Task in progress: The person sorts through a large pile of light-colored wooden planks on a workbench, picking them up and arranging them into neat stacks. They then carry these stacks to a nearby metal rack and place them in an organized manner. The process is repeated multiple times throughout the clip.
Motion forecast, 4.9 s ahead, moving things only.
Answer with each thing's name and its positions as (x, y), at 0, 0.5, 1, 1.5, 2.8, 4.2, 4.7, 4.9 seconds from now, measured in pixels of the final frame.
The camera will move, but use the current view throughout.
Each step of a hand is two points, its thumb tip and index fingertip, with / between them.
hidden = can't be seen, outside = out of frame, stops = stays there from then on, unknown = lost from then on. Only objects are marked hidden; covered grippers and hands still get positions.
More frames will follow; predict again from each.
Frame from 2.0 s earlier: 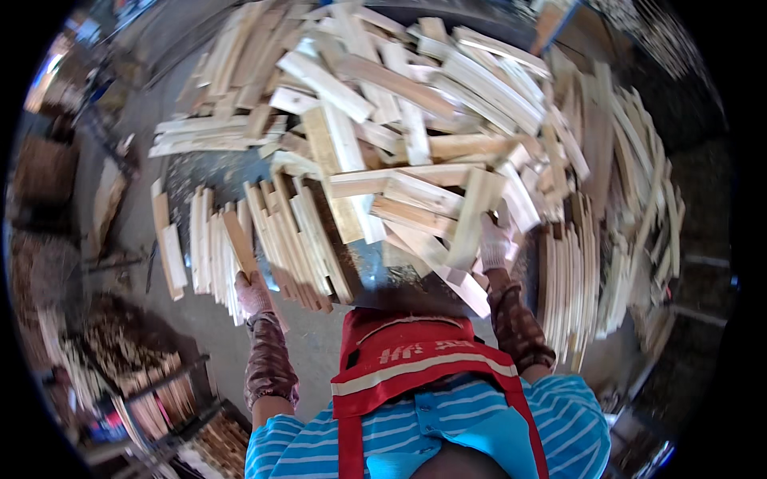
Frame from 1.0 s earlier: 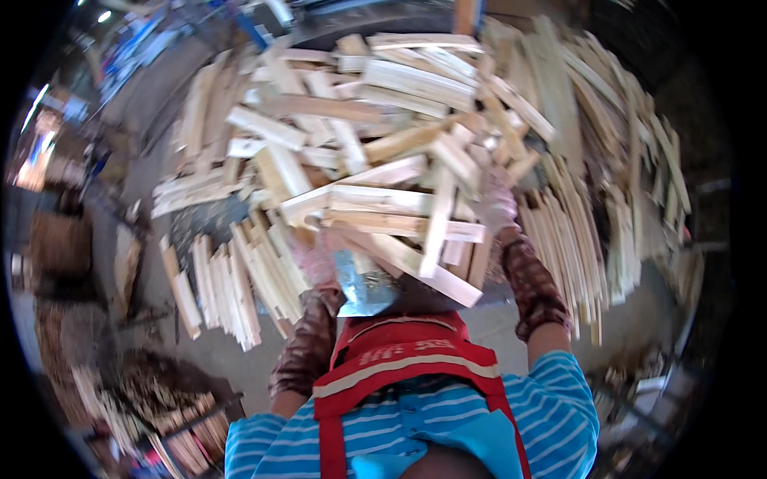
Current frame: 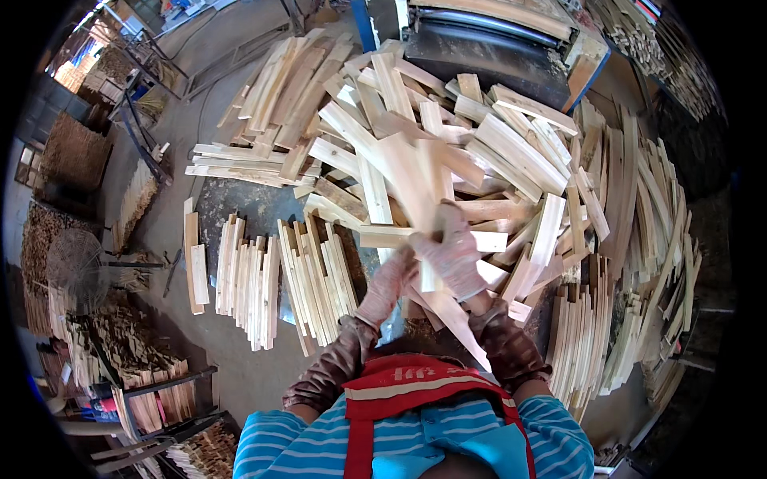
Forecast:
yellowish wooden plank: (407, 182) (277, 294) (270, 272) (271, 281) hidden hidden hidden hidden
broad white wooden plank: (354, 134) (354, 134) (355, 130) (430, 136) (592, 249) hidden hidden hidden
light brown wooden plank: (431, 146) (431, 146) (431, 146) hidden (533, 262) hidden hidden hidden
pinkish tan wooden plank: hidden hidden hidden hidden hidden (438, 274) (441, 253) (382, 257)
whitish wooden plank: hidden hidden hidden hidden hidden (461, 299) (467, 281) (443, 271)
left hand: (394, 254)/(409, 250) (272, 294)/(285, 300) (291, 274)/(281, 268) (379, 207)/(372, 213) (578, 257)/(571, 242) (444, 334)/(413, 311) (448, 322)/(445, 309) (396, 303)/(396, 296)
right hand: (411, 241)/(432, 218) (438, 237)/(474, 214) (378, 167)/(391, 133) (460, 172)/(467, 142) (573, 303)/(566, 286) (527, 321)/(545, 303) (457, 303)/(472, 279) (450, 285)/(451, 265)

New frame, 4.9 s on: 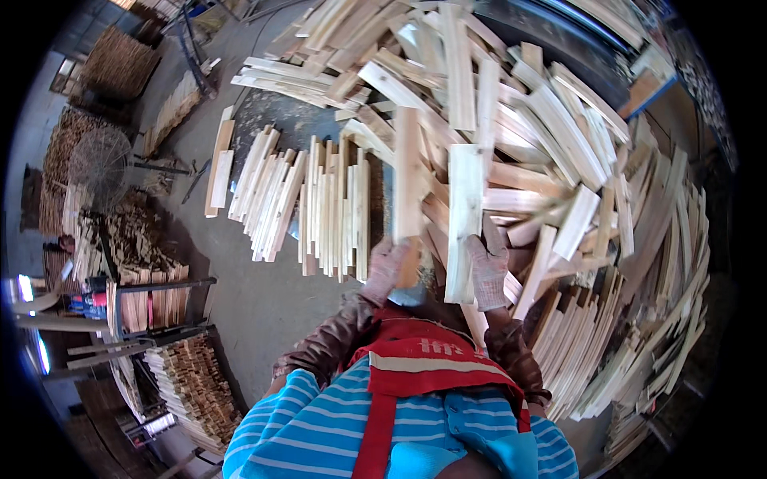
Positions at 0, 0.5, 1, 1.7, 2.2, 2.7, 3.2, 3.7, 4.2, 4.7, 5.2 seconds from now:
pinkish tan wooden plank: (406, 192) (280, 186) (270, 181) (293, 214) (293, 214) (293, 214) hidden hidden hidden hidden hidden
whitish wooden plank: (464, 222) (380, 238) (374, 229) (374, 229) (374, 229) (374, 229) (374, 229) (374, 229) hidden hidden hidden
beige wooden plank: hidden hidden (473, 248) (572, 239) (531, 318) (533, 325) (533, 325) (533, 325) hidden hidden hidden
long cream and tan plank: (448, 275) (448, 275) (448, 275) (461, 277) (445, 270) (424, 244) (286, 230) (302, 219) (296, 213) (304, 210) (310, 213)
tan wooden plank: hidden hidden hidden hidden (429, 240) (429, 240) (429, 240) (398, 235) (377, 227) stops
long pale wooden plank: hidden hidden (436, 208) (436, 208) (436, 208) (461, 217) (481, 205) (475, 209) (475, 209) (475, 209) (500, 198)
slim pale wooden plank: hidden hidden hidden hidden hidden hidden (542, 222) (542, 222) (513, 233) (521, 224) (541, 224)
left hand: (408, 242)/(410, 236) (281, 232)/(281, 227) (275, 210)/(271, 211) (496, 305)/(506, 286) (463, 270)/(444, 261) (425, 238)/(423, 226) (285, 226)/(285, 220) (301, 204)/(294, 203) (295, 197)/(288, 197) (314, 197)/(312, 198) (289, 187)/(293, 186)
right hand: (467, 238)/(473, 219) (386, 243)/(388, 245) (445, 264)/(455, 243) (529, 277)/(541, 264) (513, 356)/(538, 352) (486, 272)/(506, 247) (491, 276)/(514, 257) (406, 292)/(421, 273) (497, 300)/(515, 275) (498, 292)/(517, 269) (478, 253)/(516, 244)

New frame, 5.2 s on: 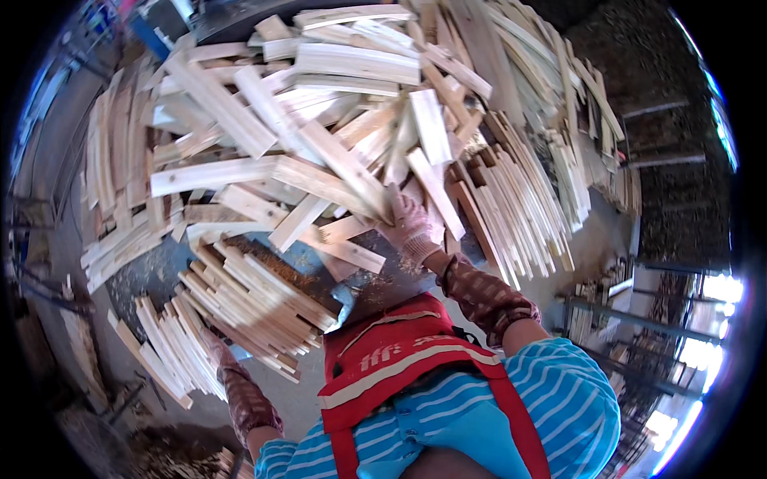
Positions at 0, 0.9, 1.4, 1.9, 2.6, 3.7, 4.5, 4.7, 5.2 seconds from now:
pale narrow wooden plank: (436, 193) (436, 193) (436, 193) (422, 189) (391, 209) (200, 329) (183, 317) (192, 313) (189, 324)
long pale wooden plank: (348, 170) (401, 185) (405, 190) (473, 246) (476, 236) hidden hidden hidden hidden
slim pale wooden plank: (399, 150) (434, 163) (488, 230) hidden hidden hidden hidden hidden hidden
cream wooden plank: (276, 114) (276, 114) (276, 114) (276, 114) (276, 114) (276, 114) (276, 114) (276, 114) (301, 111)
left hand: (205, 325)/(207, 320) (398, 220)/(400, 211) (414, 215)/(411, 208) (439, 208)/(402, 195) (387, 209)/(383, 195) (229, 348)/(230, 356) (213, 338)/(196, 329) (213, 338)/(187, 331) (218, 284)/(197, 276)
right hand: (376, 221)/(396, 184) (438, 241)/(442, 222) (479, 260)/(495, 239) (484, 240)/(480, 223) (475, 291)/(481, 277) (443, 233)/(437, 216) (303, 336)/(295, 326) (318, 294)/(316, 278) (348, 161)/(353, 138)

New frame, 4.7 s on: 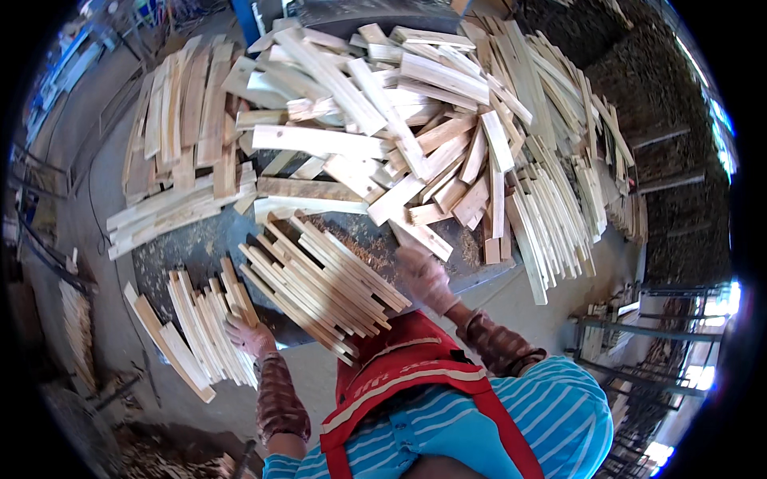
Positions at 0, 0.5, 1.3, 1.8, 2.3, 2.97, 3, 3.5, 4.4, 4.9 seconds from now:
long white knotted plank: (320, 141) (320, 141) (287, 136) (303, 0) (449, 173) (471, 202) (471, 202) (327, 184) (190, 203) (190, 203)
cream wooden plank: (389, 117) (400, 107) (439, 152) (443, 170) stops
long thin wooden plank: hidden hidden hidden hidden hidden (534, 213) (534, 212) (537, 222) (506, 254) (509, 256)
short pale pink plank: hidden hidden hidden hidden hidden hidden hidden hidden (283, 83) (333, 138)
left hand: (253, 325)/(225, 313) (285, 258)/(260, 249) (251, 123)/(243, 122) outside (486, 190)/(469, 181) (495, 186)/(494, 185) (496, 188)/(495, 186) (366, 173)/(364, 172) (302, 101)/(268, 96) (335, 177)/(322, 171)
right hand: (401, 270)/(399, 255) (431, 156)/(435, 139) (468, 199)/(469, 188) (377, 92)/(415, 29) (481, 215)/(461, 205) (539, 222)/(525, 220) (538, 224)/(525, 222) (538, 239)/(531, 232) (530, 289)/(529, 275) (526, 304)/(526, 294)

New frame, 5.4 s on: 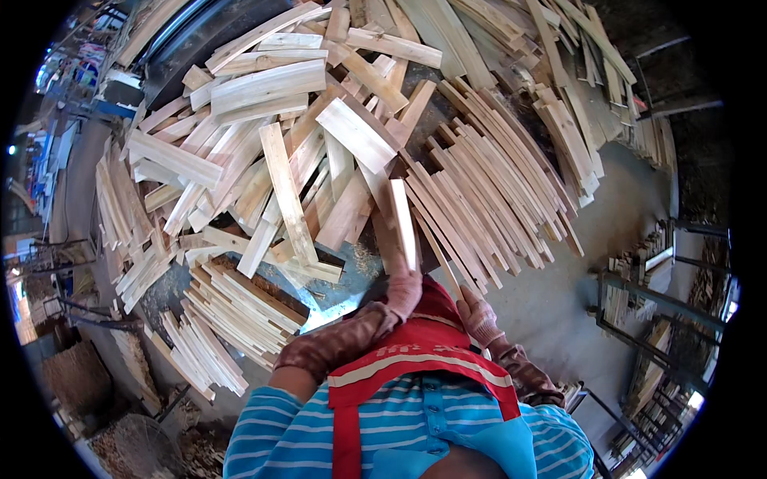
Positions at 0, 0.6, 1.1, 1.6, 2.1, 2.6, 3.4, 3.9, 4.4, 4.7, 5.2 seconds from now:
cream wooden plank: (288, 192) (288, 192) (288, 192) (288, 192) (288, 192) (308, 202) (396, 259) (412, 235) stops
long thin wooden plank: (443, 263) (459, 259) hidden hidden hidden hidden hidden hidden hidden hidden hidden
short pale pink plank: (404, 225) (424, 235) (397, 197) (406, 213) stops
short beige wooden plank: (376, 186) (375, 185) (342, 164) (396, 238) (387, 235) stops
long pinkish knotted plank: hidden hidden hidden hidden hidden hidden (295, 175) (295, 175) (281, 157) (199, 207) (264, 186)
left hand: (416, 272)/(402, 250) (407, 225)/(385, 209) (364, 204)/(357, 205) (413, 263)/(413, 257) (344, 241)/(332, 235) (301, 233)/(290, 223) (406, 276)/(395, 257) (313, 214)/(284, 205) (258, 202)/(239, 182) (161, 269)/(139, 239) (307, 247)/(293, 251)
right hand: (461, 303)/(465, 287) (484, 320)/(492, 297) (420, 249)/(426, 248) (438, 252)/(444, 245) (424, 245)/(433, 212) (429, 254)/(436, 222) (434, 255)/(444, 224) (426, 252)/(439, 220) (431, 258)/(439, 226) (429, 257)/(437, 225) (418, 239)/(433, 204)

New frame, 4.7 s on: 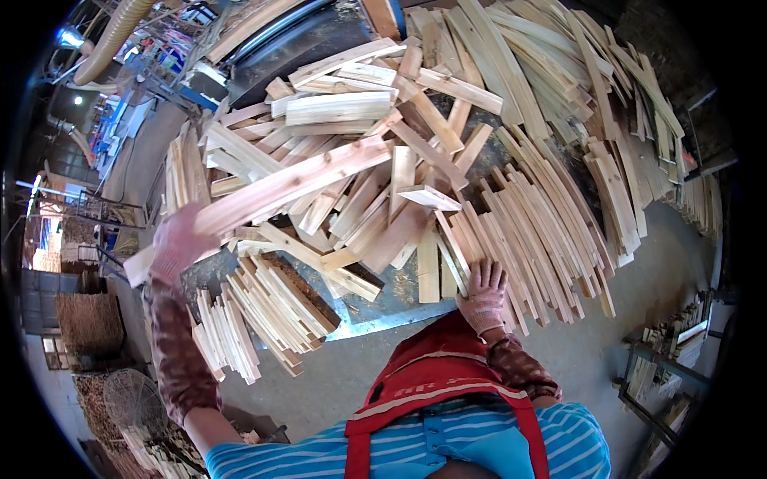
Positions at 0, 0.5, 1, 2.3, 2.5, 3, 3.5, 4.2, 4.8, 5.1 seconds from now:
long pinkish knotted plank: (264, 198) (325, 197) (332, 218) (414, 262) (420, 265) (428, 279) (428, 273) (327, 432) outside outside
stack of wooden planks: (537, 237) (537, 237) (537, 237) (527, 247) (523, 251) (530, 290) (526, 283) (512, 352) outside outside
left hand: (216, 239)/(203, 210) (352, 262)/(339, 263) (347, 262)/(347, 257) (454, 296)/(428, 298) (458, 297)/(437, 293) (467, 341)/(461, 337) (468, 336)/(462, 325) (462, 424)/(421, 400) outside outside
right hand: (464, 294)/(477, 264) (457, 276)/(477, 244) (455, 277)/(475, 246) (572, 221)/(577, 203) (571, 229)/(570, 212) (584, 286)/(580, 279) (597, 267)/(593, 264) (618, 240)/(604, 222) (307, 414)/(285, 389) (236, 448)/(220, 432)

